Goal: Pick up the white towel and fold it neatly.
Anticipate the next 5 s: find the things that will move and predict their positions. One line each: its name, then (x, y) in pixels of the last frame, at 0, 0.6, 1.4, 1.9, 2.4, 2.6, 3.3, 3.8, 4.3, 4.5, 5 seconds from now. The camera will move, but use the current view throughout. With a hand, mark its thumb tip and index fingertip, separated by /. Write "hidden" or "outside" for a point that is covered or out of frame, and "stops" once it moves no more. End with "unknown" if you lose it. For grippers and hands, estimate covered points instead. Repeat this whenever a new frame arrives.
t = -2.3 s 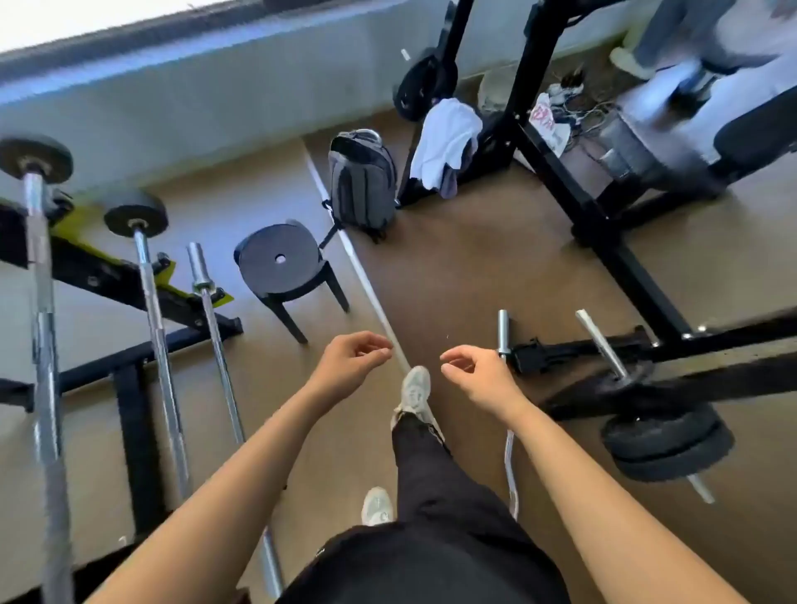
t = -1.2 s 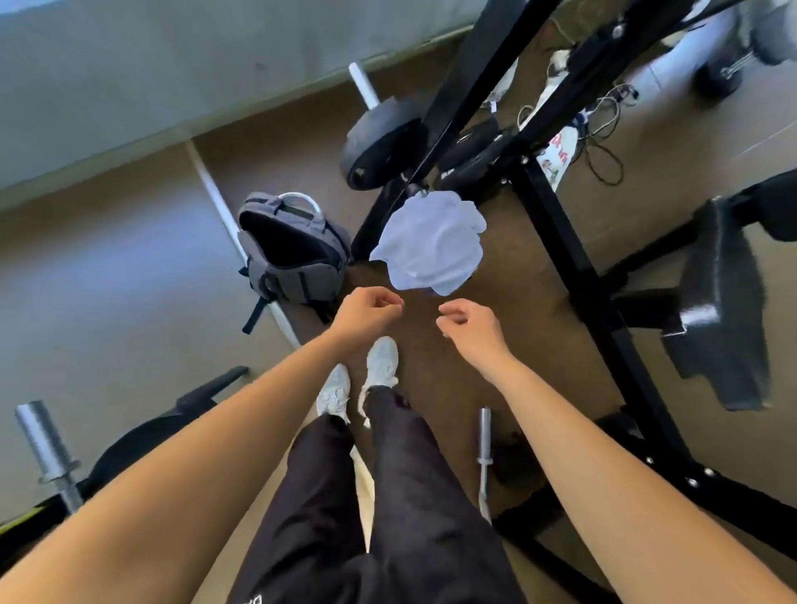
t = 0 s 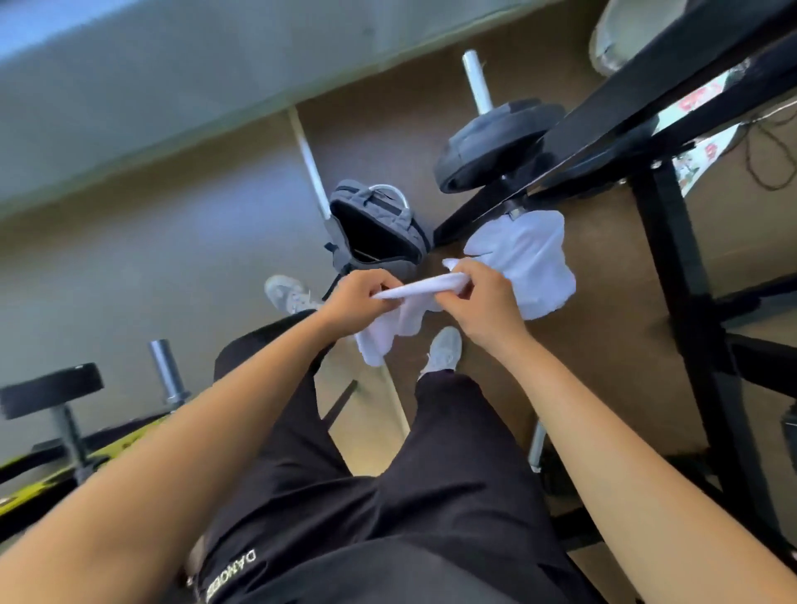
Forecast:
white towel: (401, 305) (323, 244) (311, 284) (332, 268) (335, 297) (337, 301) (346, 311) (331, 329) (327, 323) (317, 328) (340, 327)
left hand: (397, 299)/(402, 298) (269, 211)/(261, 209) (228, 206)/(218, 219) (271, 269)/(274, 268) (308, 292)/(304, 304) (312, 314)/(317, 307) (309, 333)/(314, 328) (313, 338)/(322, 326) (308, 326)/(314, 326) (307, 330)/(313, 328) (310, 322)/(317, 326)
right hand: (438, 286)/(444, 272) (336, 272)/(350, 283) (319, 337)/(339, 347) (368, 305)/(391, 303) (315, 327)/(327, 302) (306, 334)/(317, 303) (315, 330)/(335, 304) (324, 330)/(328, 318) (320, 335)/(324, 313) (310, 332)/(309, 323) (324, 330)/(325, 330)

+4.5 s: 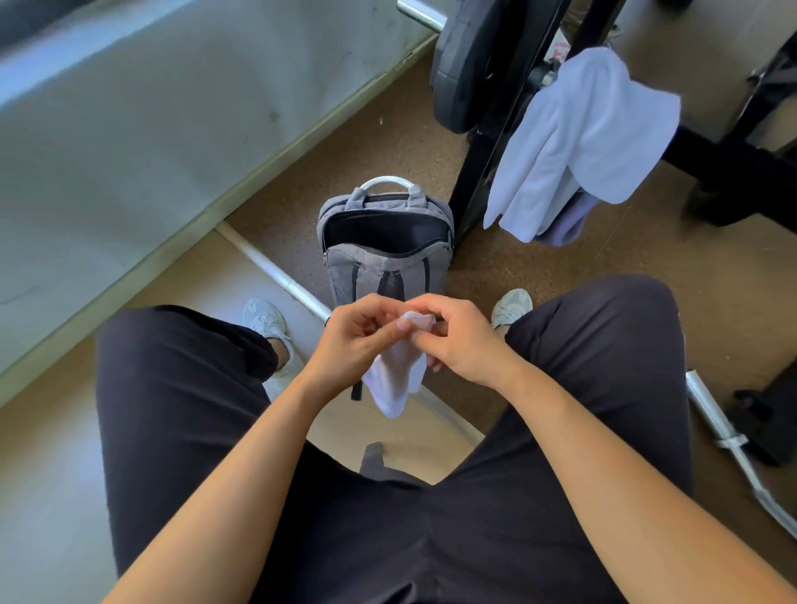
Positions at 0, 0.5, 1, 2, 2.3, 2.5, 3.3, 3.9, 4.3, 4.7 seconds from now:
white towel: (397, 364) (429, 344) (435, 346) (396, 324) (384, 328) (388, 330) (392, 337) (385, 305) (382, 344) (400, 335)
left hand: (410, 317)/(415, 313) (396, 330)/(411, 327) (409, 374)/(396, 368) (306, 323)/(309, 325) (288, 292)/(291, 281) (301, 315)/(304, 319) (383, 307)/(372, 320) (385, 317)/(374, 306) (390, 322)/(392, 314) (385, 330)/(385, 316)
right hand: (411, 332)/(401, 318) (437, 299)/(436, 303) (464, 287)/(459, 288) (470, 307)/(478, 314) (476, 274)/(473, 277) (468, 304)/(467, 306) (412, 302)/(415, 305) (406, 315)/(385, 300) (396, 335)/(381, 297) (397, 315)/(396, 313)

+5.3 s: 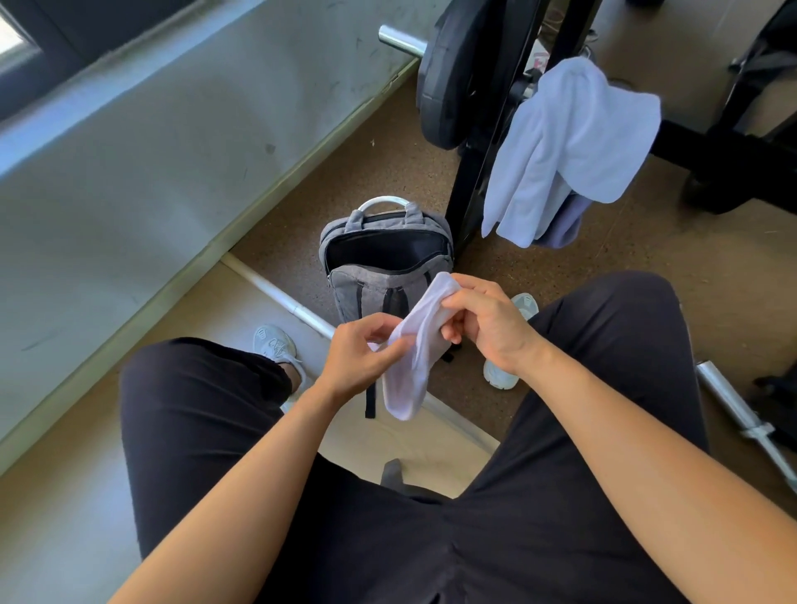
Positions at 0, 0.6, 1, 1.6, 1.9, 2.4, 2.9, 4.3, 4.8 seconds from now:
white towel: (417, 345) (441, 333) (460, 314) (443, 305) (426, 305) (429, 324) (417, 327) (395, 302) (405, 324)
left hand: (405, 339)/(410, 335) (377, 379)/(384, 368) (411, 387)/(420, 379) (373, 343)/(372, 342) (320, 319)/(334, 310) (362, 310)/(372, 326) (362, 302)/(367, 310) (382, 305)/(378, 286) (385, 322)/(379, 300)
right hand: (443, 299)/(434, 307) (487, 282)/(493, 288) (513, 268)/(501, 263) (519, 257)/(513, 263) (504, 250)/(520, 279) (510, 251)/(499, 269) (465, 279)/(474, 303) (433, 304)/(420, 288) (426, 326)/(414, 308)

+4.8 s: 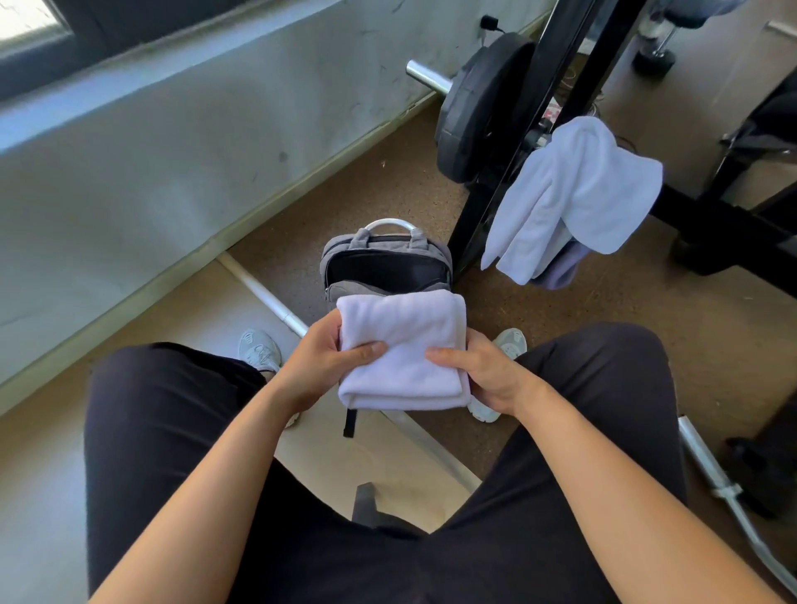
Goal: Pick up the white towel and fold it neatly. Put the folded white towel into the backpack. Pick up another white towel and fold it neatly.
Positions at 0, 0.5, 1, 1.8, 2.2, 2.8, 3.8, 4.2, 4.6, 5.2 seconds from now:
white towel: (402, 349) (419, 354) (405, 349) (406, 355) (446, 255) (389, 275) (383, 325) (397, 291) hidden hidden
left hand: (383, 344)/(380, 322) (359, 321)/(378, 331) (384, 371)/(390, 346) (391, 362)/(385, 339) (361, 260)/(364, 266) (372, 328)/(353, 262) (379, 333)/(363, 256) (379, 296)/(377, 266) (459, 262)/(464, 260) (570, 187)/(568, 182)
right hand: (424, 354)/(413, 333) (448, 341)/(430, 337) (454, 328)/(426, 312) (423, 376)/(413, 341) (457, 277)/(461, 255) (404, 290)/(402, 287) (398, 326)/(398, 322) (424, 282)/(415, 278) (542, 210)/(545, 209) (620, 188)/(621, 200)

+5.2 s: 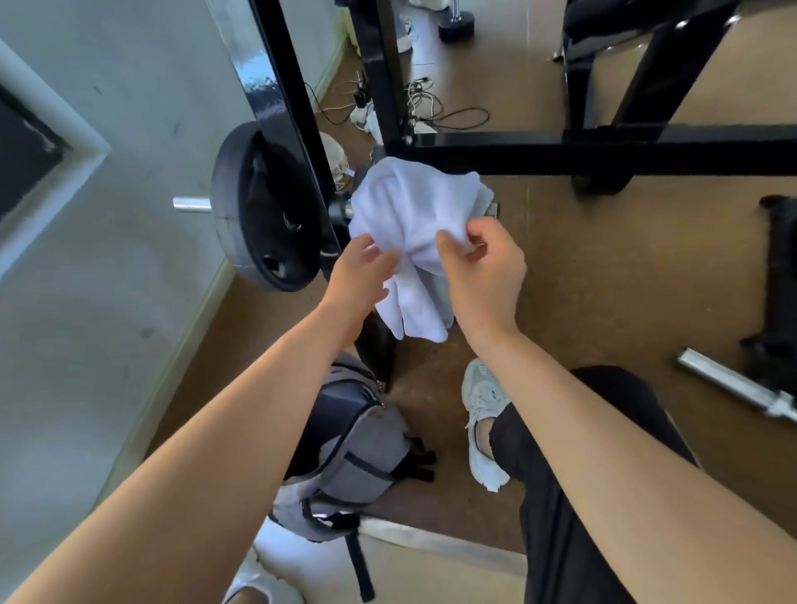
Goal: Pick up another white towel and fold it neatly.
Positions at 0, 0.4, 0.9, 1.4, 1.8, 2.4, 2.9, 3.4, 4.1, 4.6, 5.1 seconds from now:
white towel: (417, 230) (376, 248) (344, 400) (336, 525) (348, 583) (337, 508) (331, 502) (348, 551) (341, 563) (344, 595) outside
left hand: (398, 254)/(396, 247) (355, 264)/(360, 256) (272, 379)/(281, 372) (288, 599)/outside outside outside outside (238, 596)/(273, 585) (266, 599)/(296, 578) (272, 603)/(290, 591) outside
right hand: (445, 236)/(454, 249) (369, 333)/(374, 329) (381, 372)/(377, 326) (297, 582)/(329, 574) (359, 486)/(374, 496) (410, 454)/(431, 468) (404, 438)/(427, 442) (306, 565)/(307, 546) outside/(273, 590) outside outside/(278, 585)

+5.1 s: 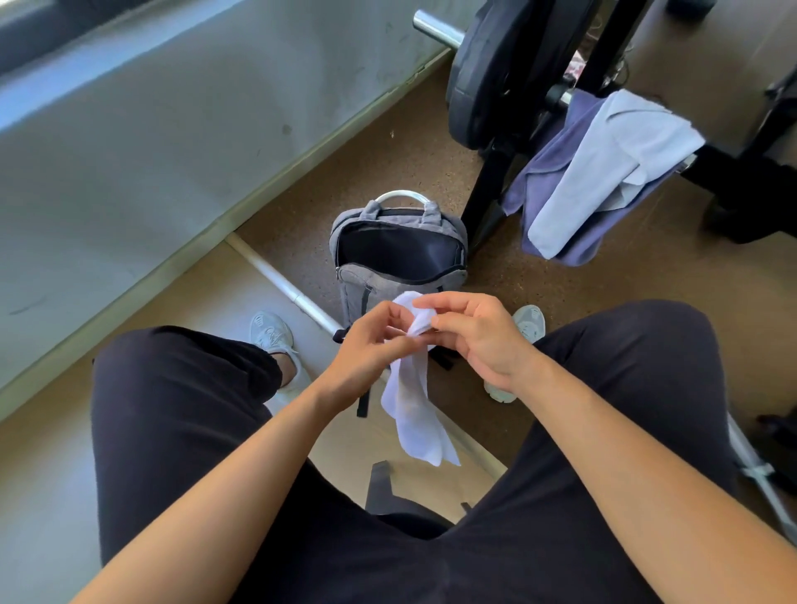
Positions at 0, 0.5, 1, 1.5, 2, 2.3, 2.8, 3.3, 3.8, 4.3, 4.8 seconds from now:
white towel: (412, 380) (412, 371) (432, 341) (464, 323) (475, 322) (481, 311) (471, 309) (428, 303) (413, 331) (412, 323) (404, 347)
left hand: (419, 341)/(412, 334) (412, 341)/(416, 341) (421, 362)/(409, 361) (409, 337)/(405, 337) (435, 368)/(428, 353) (422, 358)/(415, 354) (388, 323)/(374, 329) (338, 273)/(326, 294) (398, 312)/(386, 328) (431, 345)/(398, 324) (415, 334)/(406, 325)
right hand: (430, 323)/(414, 307) (431, 335)/(423, 318) (470, 279)/(464, 283) (537, 246)/(527, 250) (554, 245)/(542, 247) (564, 245)/(552, 249) (570, 248)/(558, 249) (533, 263)/(527, 272) (442, 301)/(444, 305) (424, 321)/(402, 318) (415, 345)/(398, 305)

